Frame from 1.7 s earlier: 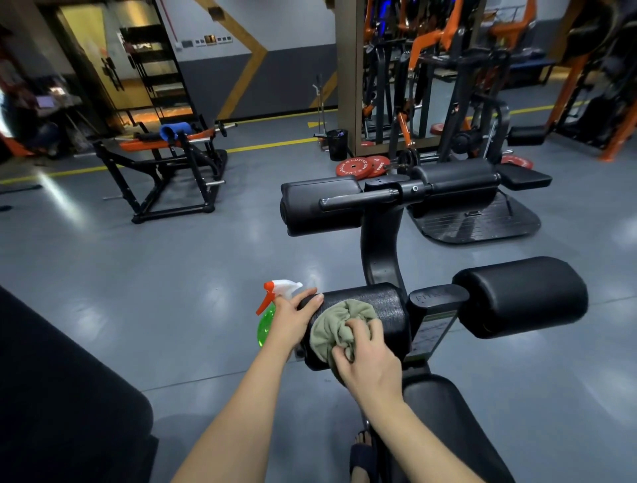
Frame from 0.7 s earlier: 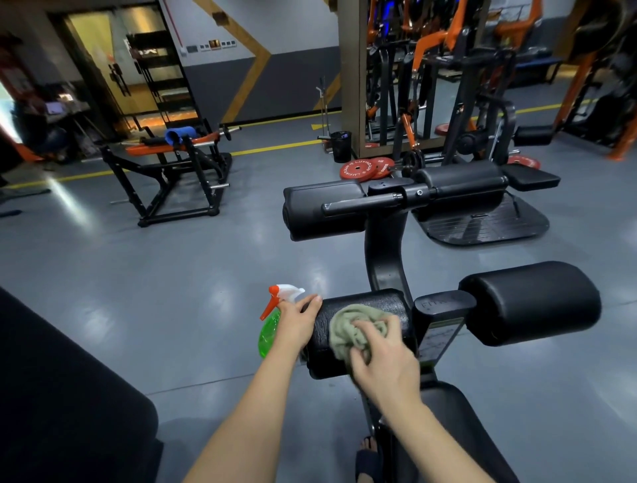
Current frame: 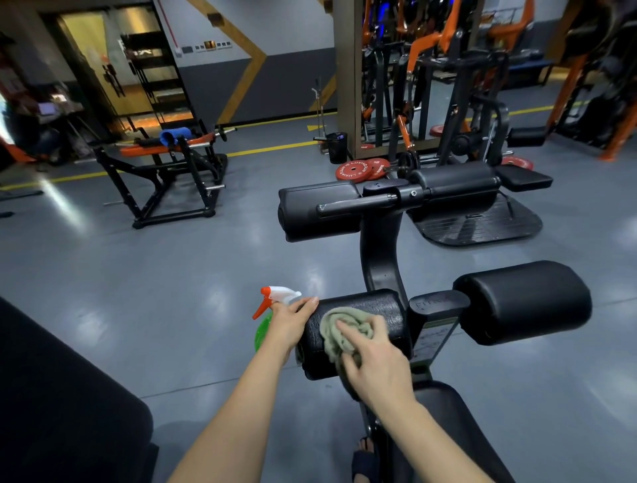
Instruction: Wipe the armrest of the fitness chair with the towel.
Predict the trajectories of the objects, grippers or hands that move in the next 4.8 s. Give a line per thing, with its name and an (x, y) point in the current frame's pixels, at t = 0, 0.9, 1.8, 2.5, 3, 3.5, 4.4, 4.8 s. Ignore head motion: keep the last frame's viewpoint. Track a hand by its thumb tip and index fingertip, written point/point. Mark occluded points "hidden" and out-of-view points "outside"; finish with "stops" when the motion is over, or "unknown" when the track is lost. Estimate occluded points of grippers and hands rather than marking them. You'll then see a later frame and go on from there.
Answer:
light green towel: (343, 332) (377, 319) (380, 320) (375, 321) (373, 312) (372, 314) (364, 310) (377, 306)
green spray bottle with white and orange nozzle: (269, 320) (269, 322) (267, 324) (267, 323) (264, 332) stops
left hand: (319, 300)/(317, 302) (315, 298)/(298, 302) (310, 296)/(291, 299) (315, 294)/(298, 300) (324, 308)/(307, 300) (319, 307)/(312, 308) (323, 302)/(316, 310) (321, 303)/(318, 311)
right hand: (345, 356)/(336, 325) (372, 328)/(378, 315) (377, 323)/(392, 315) (368, 331)/(385, 321) (375, 310)/(385, 298) (379, 304)/(391, 302) (351, 323)/(369, 314) (371, 309)/(377, 302)

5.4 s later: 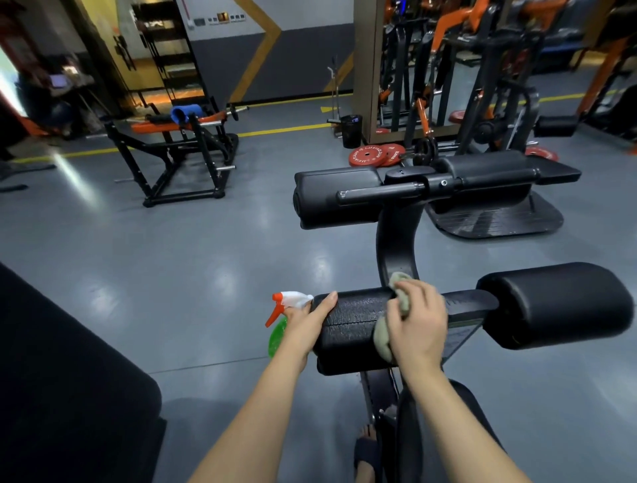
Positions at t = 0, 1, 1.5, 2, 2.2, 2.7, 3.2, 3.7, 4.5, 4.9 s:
light green towel: (394, 307) (355, 311) (387, 329) (352, 334) (380, 316) (378, 295) (355, 302) (372, 308) (413, 293) (340, 309)
left hand: (341, 293)/(336, 302) (330, 296)/(323, 302) (332, 290)/(317, 287) (333, 288)/(314, 297) (328, 291)/(313, 297) (326, 285)/(308, 295) (328, 294)/(313, 303) (325, 286)/(305, 297) (337, 307)/(321, 302) (329, 293)/(333, 305)
right hand: (397, 299)/(399, 286) (351, 310)/(354, 294) (409, 307)/(424, 280) (370, 325)/(365, 293) (410, 300)/(420, 275) (330, 324)/(362, 301) (340, 313)/(351, 293) (375, 312)/(390, 300) (413, 302)/(427, 285) (334, 322)/(332, 302)

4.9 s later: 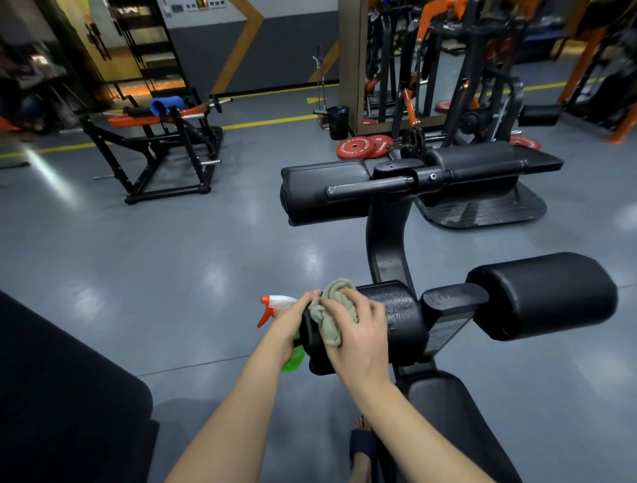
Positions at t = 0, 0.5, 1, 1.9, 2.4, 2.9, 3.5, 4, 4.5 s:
light green towel: (332, 309) (385, 284) (393, 278) (393, 284) (396, 284) (345, 313) (338, 317) (315, 322) (382, 292)
green spray bottle with white and orange nozzle: (283, 324) (281, 319) (267, 315) (272, 317) (273, 320) (273, 319) (274, 323) (271, 320) (275, 329)
left hand: (321, 292)/(326, 303) (321, 292)/(318, 304) (322, 280)/(291, 289) (312, 289)/(294, 294) (305, 297)/(299, 291) (308, 295)/(300, 290) (315, 290)/(304, 293) (306, 295)/(299, 295) (313, 297)/(300, 307)
right hand: (327, 322)/(325, 302) (385, 293)/(392, 284) (398, 287)/(397, 271) (389, 290)/(400, 277) (395, 287)/(404, 270) (346, 309)/(353, 294) (347, 315)/(353, 298) (311, 346)/(320, 324) (380, 296)/(395, 283)

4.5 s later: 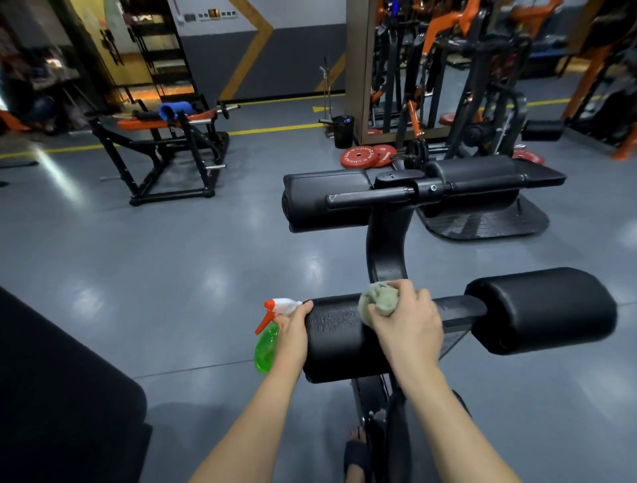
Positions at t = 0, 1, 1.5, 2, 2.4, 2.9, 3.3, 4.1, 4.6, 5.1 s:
light green towel: (379, 301) (326, 318) (318, 325) (385, 303) (387, 293) (384, 289) (387, 285) (365, 310) (404, 301) (377, 302)
green spray bottle with white and orange nozzle: (271, 335) (272, 333) (272, 336) (268, 331) (273, 323) (271, 323) (271, 324) (272, 319) stops
left hand: (311, 304)/(297, 314) (315, 307)/(312, 317) (313, 306)/(303, 315) (313, 304)/(301, 309) (309, 303)/(299, 304) (309, 298)/(302, 307) (308, 302)/(297, 304) (300, 302)/(290, 308) (299, 297)/(289, 304) (299, 297)/(287, 301)
right hand: (377, 305)/(392, 292) (331, 319)/(338, 299) (309, 340)/(321, 319) (391, 309)/(401, 294) (387, 302)/(396, 282) (383, 292)/(397, 281) (379, 288)/(401, 292) (356, 317)/(381, 317) (396, 308)/(422, 310) (371, 310)/(391, 307)

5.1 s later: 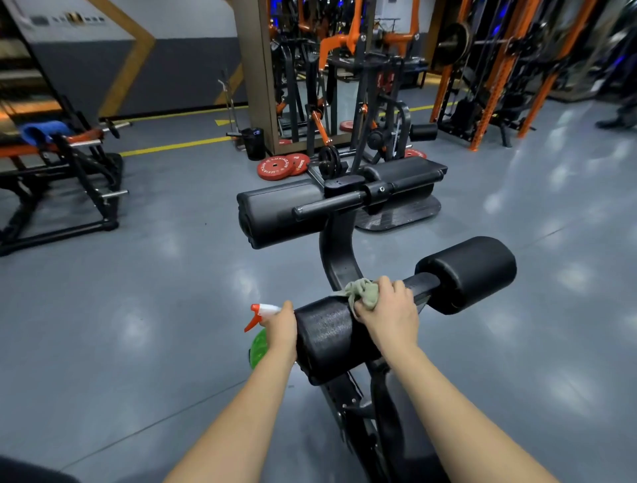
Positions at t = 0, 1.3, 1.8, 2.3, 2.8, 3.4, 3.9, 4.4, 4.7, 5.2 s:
light green towel: (361, 294) (369, 282) (330, 309) (340, 293) (344, 291) (347, 298) (350, 295) (357, 291) (332, 312) (327, 334)
green spray bottle with white and orange nozzle: (261, 336) (264, 320) stops
left hand: (285, 308)/(271, 316) (302, 302)/(289, 308) (296, 308)/(285, 311) (295, 303)/(285, 303) (295, 307)/(286, 308) (293, 305)/(282, 305) (291, 306)/(278, 305) (292, 306)/(280, 304) (291, 310)/(278, 308) (292, 302)/(277, 301)
right hand: (358, 303)/(374, 295) (373, 292)/(386, 285) (325, 317)/(344, 309) (333, 302)/(352, 300) (341, 306)/(360, 300) (349, 307)/(363, 309) (354, 304)/(358, 302) (356, 296)/(358, 291) (331, 320)/(332, 307) (327, 348)/(330, 331)

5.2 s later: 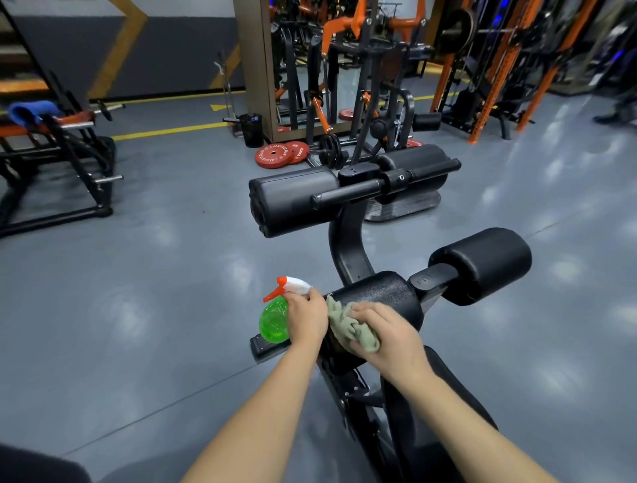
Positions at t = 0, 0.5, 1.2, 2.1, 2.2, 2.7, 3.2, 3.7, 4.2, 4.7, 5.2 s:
light green towel: (350, 327) (339, 326) (357, 326) (373, 295) (346, 317) (396, 289) (384, 279) (377, 283) (386, 283) (338, 305) (349, 310)
green spray bottle with white and orange nozzle: (279, 311) (280, 312) (280, 312) (278, 320) (278, 318) (277, 321) (277, 320) (274, 318) (277, 311) (277, 317) (280, 324)
left hand: (309, 293)/(292, 292) (308, 296)/(293, 294) (309, 293)/(298, 296) (319, 299)/(309, 289) (317, 298)/(310, 291) (314, 302)/(314, 295) (314, 300)/(313, 296) (315, 303)/(316, 299) (329, 309)/(328, 298) (316, 308)/(317, 298) (321, 310)/(319, 300)
right hand: (351, 340)/(352, 324) (335, 338)/(339, 324) (359, 340)/(360, 320) (375, 301)/(376, 288) (345, 326)/(347, 306) (394, 298)/(396, 288) (387, 286)/(387, 279) (375, 291)/(381, 281) (388, 289)/(393, 283) (334, 314)/(338, 303) (349, 322)/(344, 302)

